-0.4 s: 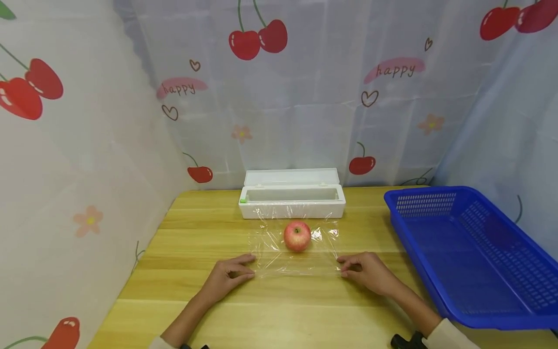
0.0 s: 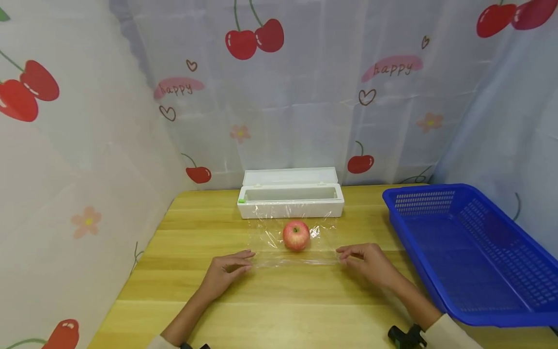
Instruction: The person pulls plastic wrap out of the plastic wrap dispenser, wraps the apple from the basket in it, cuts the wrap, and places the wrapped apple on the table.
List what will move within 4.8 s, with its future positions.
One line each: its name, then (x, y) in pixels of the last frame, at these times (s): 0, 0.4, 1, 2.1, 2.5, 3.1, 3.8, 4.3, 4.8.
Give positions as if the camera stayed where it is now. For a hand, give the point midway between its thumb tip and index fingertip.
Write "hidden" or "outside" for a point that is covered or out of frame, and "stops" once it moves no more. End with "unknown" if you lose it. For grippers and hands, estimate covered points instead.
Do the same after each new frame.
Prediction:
clear plastic wrap sheet: (295, 244) (294, 237) (295, 233) stops
left hand: (254, 267) (253, 253) (252, 239) (251, 233) (252, 234) (240, 225) (292, 244) (294, 239) (295, 236)
right hand: (343, 260) (341, 249) (340, 234) (335, 227) (336, 227) (335, 227) (336, 226) (336, 226) (338, 214)

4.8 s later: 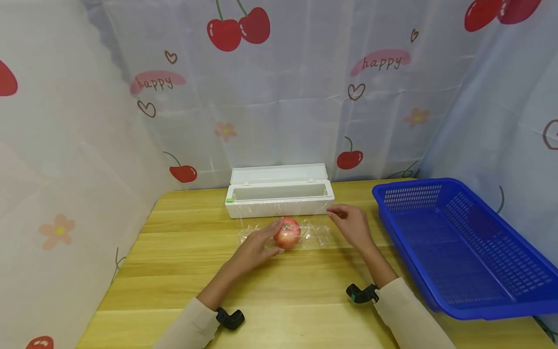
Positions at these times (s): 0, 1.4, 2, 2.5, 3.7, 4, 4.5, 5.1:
left hand: (285, 236) (285, 227) (284, 227) (286, 226) (283, 229) (284, 229) (281, 226) (283, 225)
right hand: (328, 212) (293, 227) stops

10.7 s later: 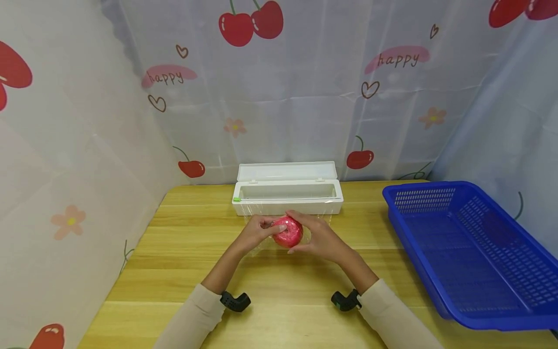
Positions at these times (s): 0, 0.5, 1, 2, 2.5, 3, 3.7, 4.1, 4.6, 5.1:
left hand: (288, 226) (288, 228) (287, 227) (273, 208) (288, 223) (291, 236) (292, 234) stops

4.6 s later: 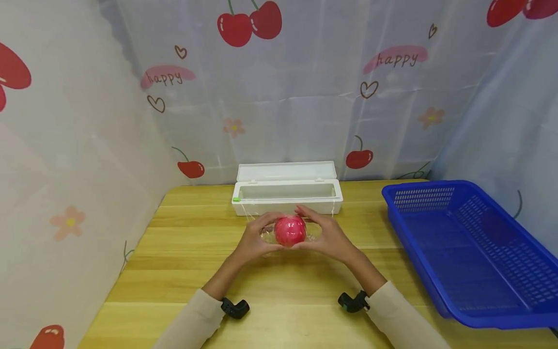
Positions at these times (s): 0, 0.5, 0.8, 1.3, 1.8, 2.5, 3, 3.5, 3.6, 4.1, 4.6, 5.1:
left hand: (289, 232) (290, 231) (290, 230) (290, 230) (292, 230) (291, 229) (292, 234) (295, 236) (295, 236) stops

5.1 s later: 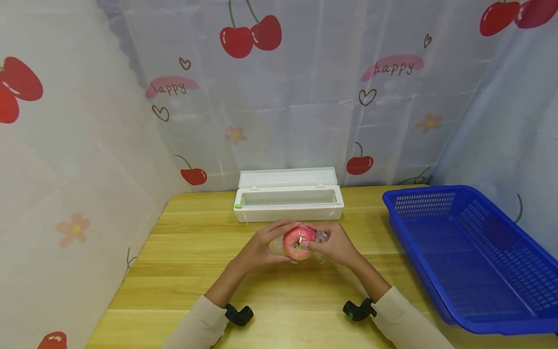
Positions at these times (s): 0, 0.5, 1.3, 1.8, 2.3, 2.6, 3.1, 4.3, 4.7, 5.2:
left hand: (299, 245) (300, 245) (299, 246) (297, 244) (295, 241) (293, 239) (293, 238) (294, 238) (294, 236) (292, 232)

